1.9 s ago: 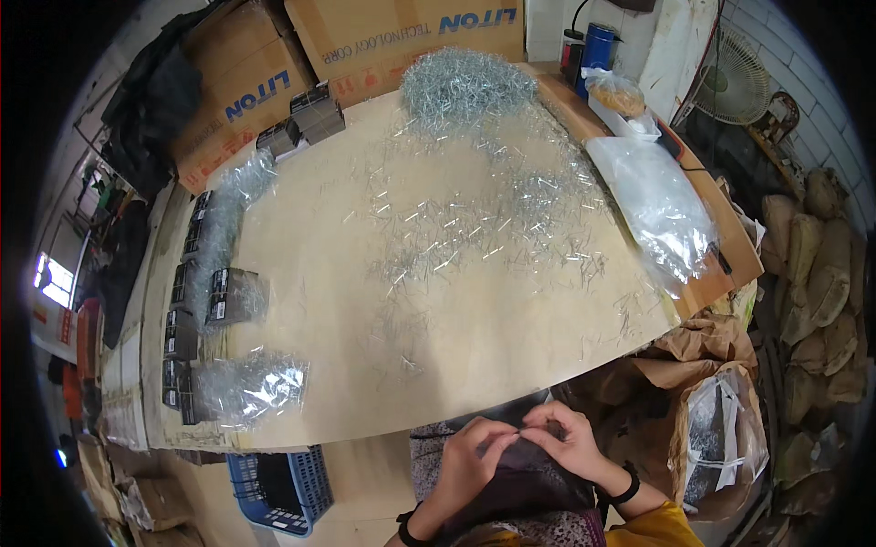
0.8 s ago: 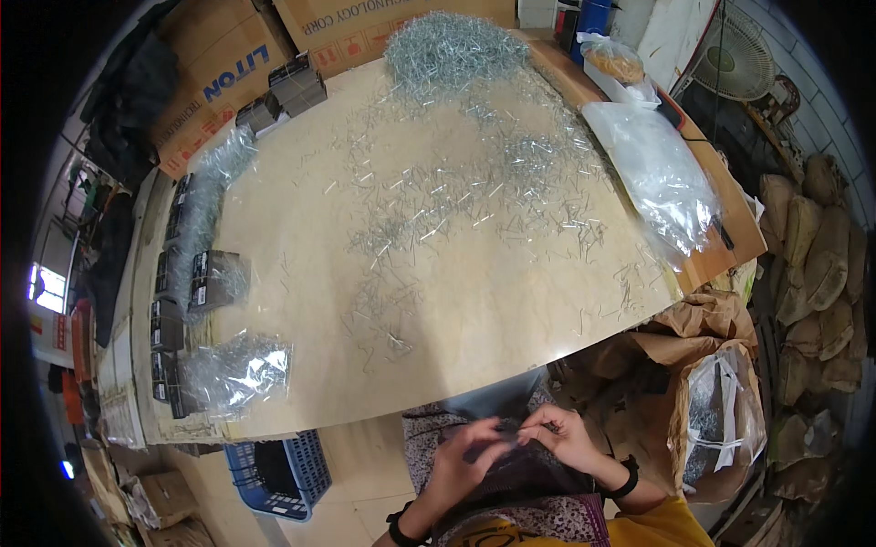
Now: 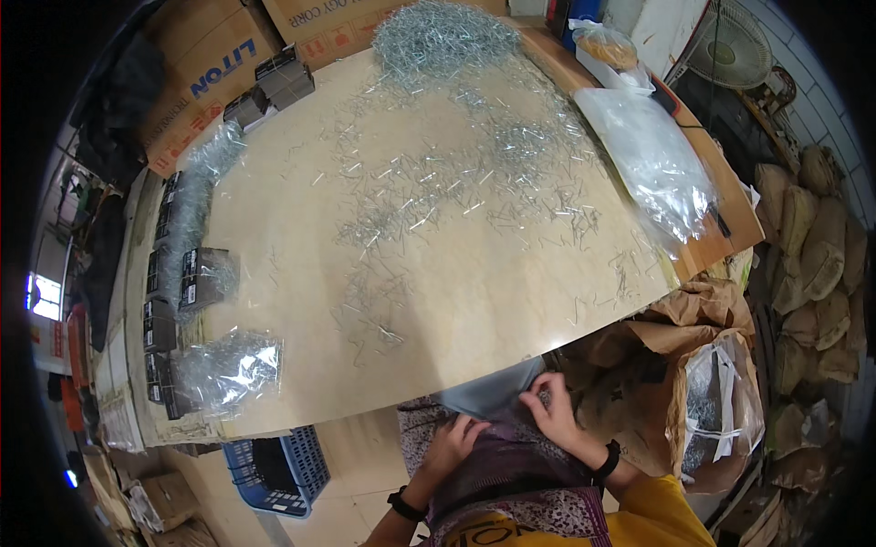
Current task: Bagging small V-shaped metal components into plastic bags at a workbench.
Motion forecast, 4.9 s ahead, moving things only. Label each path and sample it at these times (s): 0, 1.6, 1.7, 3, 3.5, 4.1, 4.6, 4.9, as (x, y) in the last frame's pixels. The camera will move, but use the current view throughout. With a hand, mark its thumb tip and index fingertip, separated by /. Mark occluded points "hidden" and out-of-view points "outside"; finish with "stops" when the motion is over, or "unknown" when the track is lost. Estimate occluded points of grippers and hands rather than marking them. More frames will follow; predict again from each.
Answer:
bunch of V-shaped metal pins: hidden (478, 341) (479, 343) (500, 422) (506, 420) (507, 424) hidden hidden
left hand: (484, 430)/(478, 422) (495, 435)/(493, 427) (495, 435)/(493, 427) (500, 442)/(496, 432) (495, 436)/(494, 426) (498, 441)/(498, 433) (500, 453)/(501, 443) (503, 447)/(505, 411)
right hand: (522, 397)/(534, 388) (534, 346)/(506, 333) (529, 351)/(501, 341) (489, 383)/(450, 371) (511, 374)/(469, 358) (520, 431)/(510, 410) (518, 444)/(504, 438) (509, 428)/(499, 409)

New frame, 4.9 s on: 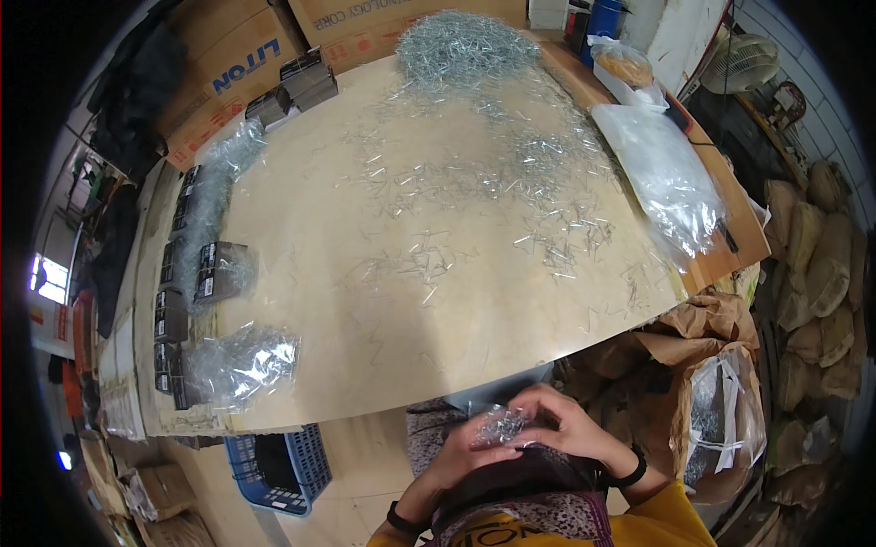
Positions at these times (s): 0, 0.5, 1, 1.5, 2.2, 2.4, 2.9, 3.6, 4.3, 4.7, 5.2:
small clear plastic bag: (501, 427) (516, 429) (510, 440) (505, 428) (514, 434) (512, 437) (510, 439) (271, 278) (240, 270) stops
small clear plastic bag: hidden hidden hidden hidden hidden hidden hidden hidden (674, 222) (584, 336) (494, 434)
left hand: (514, 451)/(516, 416) (502, 433)/(507, 426) (497, 440)/(496, 429) (493, 434)/(485, 427) (504, 441)/(504, 436) (505, 441)/(503, 437) (507, 451)/(504, 445) (271, 282)/(258, 266) (238, 272)/(219, 257) (456, 443)/(453, 402) (480, 421)/(484, 404)
right hand: (520, 432)/(512, 413) (528, 413)/(521, 410) (523, 437)/(531, 427) (519, 423)/(529, 416) (555, 358)/(556, 323) (519, 398)/(505, 372) (526, 447)/(518, 442) (678, 282)/(680, 273) (677, 222)/(680, 207) (609, 348)/(603, 349) (503, 450)/(505, 409)

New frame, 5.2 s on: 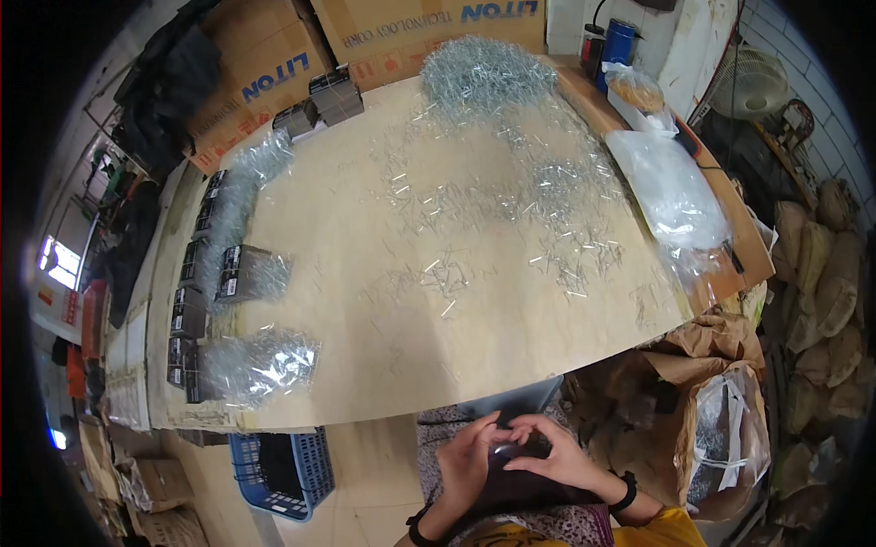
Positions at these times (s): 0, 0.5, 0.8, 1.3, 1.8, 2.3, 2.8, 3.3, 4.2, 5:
small clear plastic bag: (504, 443) (503, 454) (491, 451) (508, 455) (507, 466) (520, 465) (525, 441) stops
bunch of V-shaped metal pins: hidden hidden hidden hidden hidden hidden hidden hidden (548, 282) (517, 329)
left hand: (491, 430)/(495, 414) (493, 454)/(492, 435) (477, 448)/(474, 436) (495, 457)/(489, 440) (495, 461)/(498, 450) (503, 461)/(504, 467) (496, 452)/(497, 444) (509, 445)/(508, 439) stops
right hand: (512, 458)/(516, 419) (516, 457)/(513, 451) (507, 465)/(506, 446) (520, 438)/(516, 432) (516, 457)/(516, 454) (532, 448)/(533, 457) (559, 402)/(578, 391) (520, 284)/(518, 237) (554, 257)/(557, 250) (542, 298)/(523, 275)

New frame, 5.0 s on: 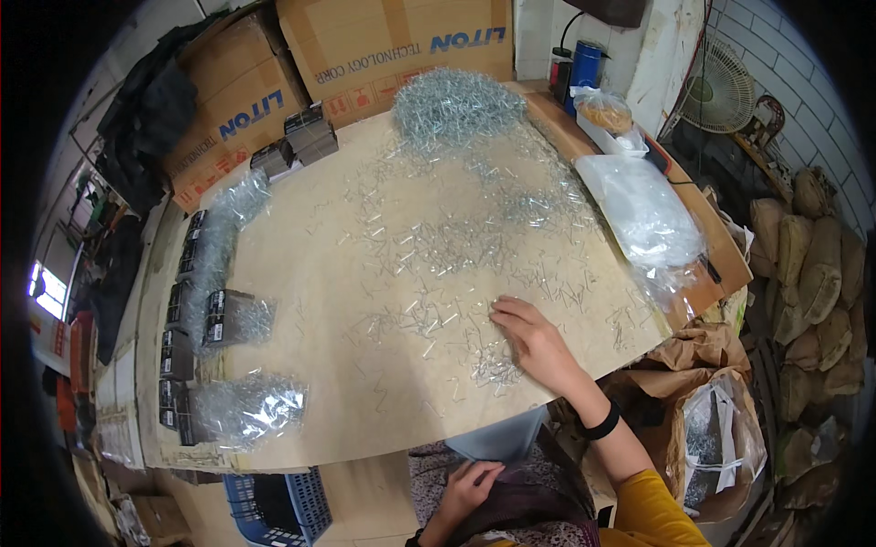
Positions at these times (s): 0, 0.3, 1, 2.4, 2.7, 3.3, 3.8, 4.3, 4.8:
bunch of V-shaped metal pins: (497, 362) (495, 365) (484, 391) (513, 461) (512, 462) (515, 463) (515, 463) hidden hidden
right hand: (519, 330)/(499, 310) (510, 328)/(504, 317) (491, 403)/(482, 363) (596, 342)/(585, 309) (558, 390)/(537, 367) (547, 402)/(517, 382) (540, 437)/(507, 433) (521, 443)/(501, 427) (520, 482)/(515, 469)

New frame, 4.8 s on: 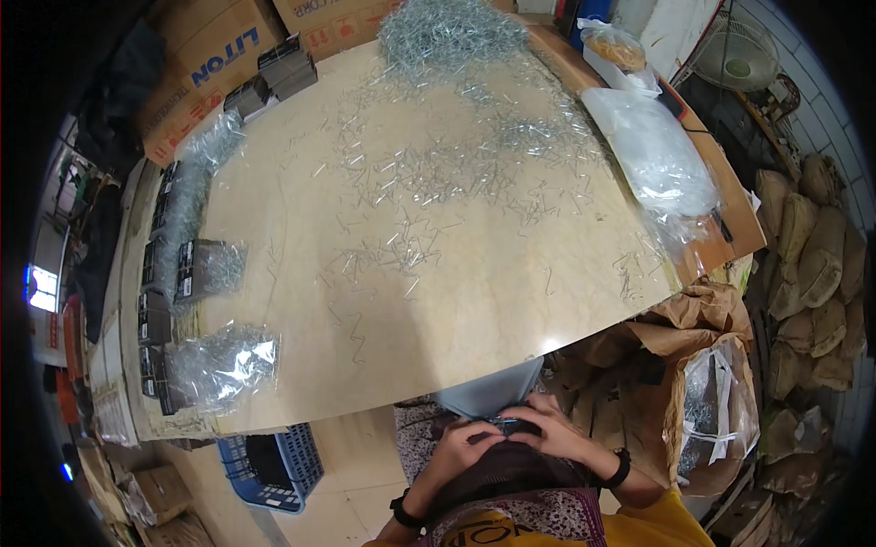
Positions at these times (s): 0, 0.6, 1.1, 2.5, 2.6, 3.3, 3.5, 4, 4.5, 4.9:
small clear plastic bag: (506, 428) (471, 407) (406, 333) (229, 268) stops
small clear plastic bag: hidden hidden hidden hidden hidden (670, 228) (665, 217) (668, 232) (670, 240) (486, 387)
left hand: (499, 440)/(497, 435) (483, 407)/(476, 364) (412, 343)/(394, 316) (472, 358)/(455, 308) (469, 359)/(449, 309) (506, 325)/(491, 289) (503, 288)/(492, 261) (447, 266)/(445, 252) (445, 339)/(442, 313) (481, 396)/(500, 391)
right hand: (512, 439)/(506, 424) (496, 411)/(482, 384) (460, 240)/(449, 194) (520, 242)/(528, 207) (516, 249)/(523, 213) (682, 238)/(688, 220) (659, 225)/(663, 214) (684, 229)/(689, 227) (685, 254)/(688, 252) (489, 422)/(481, 409)

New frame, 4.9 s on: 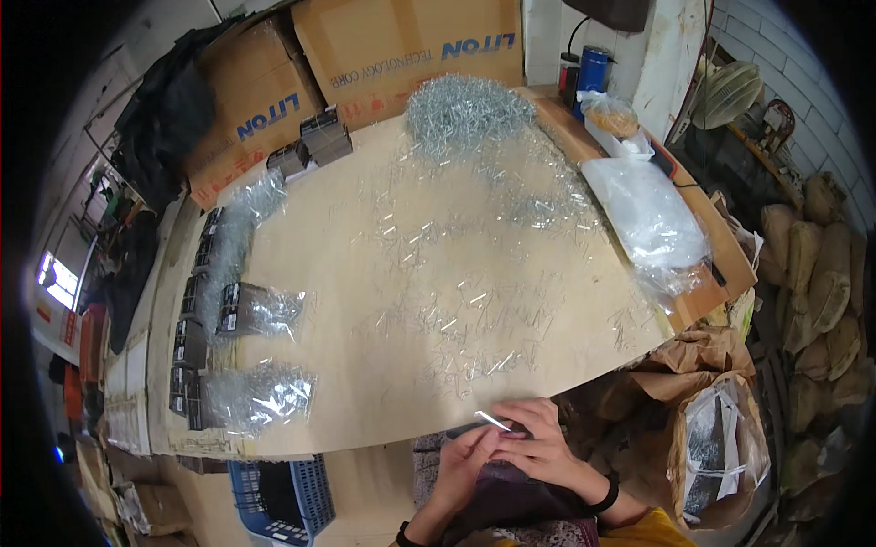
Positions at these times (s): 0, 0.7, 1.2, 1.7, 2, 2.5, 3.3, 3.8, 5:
small clear plastic bag: (495, 428) (511, 471) (518, 494) (517, 466) (508, 471) (510, 474) (514, 480) (512, 470) (511, 473)
bunch of V-shaped metal pins: (482, 365) (482, 365) (482, 365) (482, 365) (482, 365) (464, 371) (469, 411) (498, 457) hidden
left hand: (491, 435)/(508, 432) (496, 473)/(503, 465) (503, 485)/(496, 494) (496, 474)/(491, 468) (497, 477)/(494, 473) (502, 473)/(497, 469) (512, 481)/(506, 475) (508, 477)/(503, 471) (510, 481)/(508, 477)
right hand: (498, 457)/(490, 445) (526, 461)/(524, 455) (523, 473)/(534, 481) (535, 431)/(556, 421) (470, 390)/(510, 311) (479, 377)/(465, 351) (464, 440)/(456, 410) (517, 452)/(494, 441) (524, 479)/(519, 463)

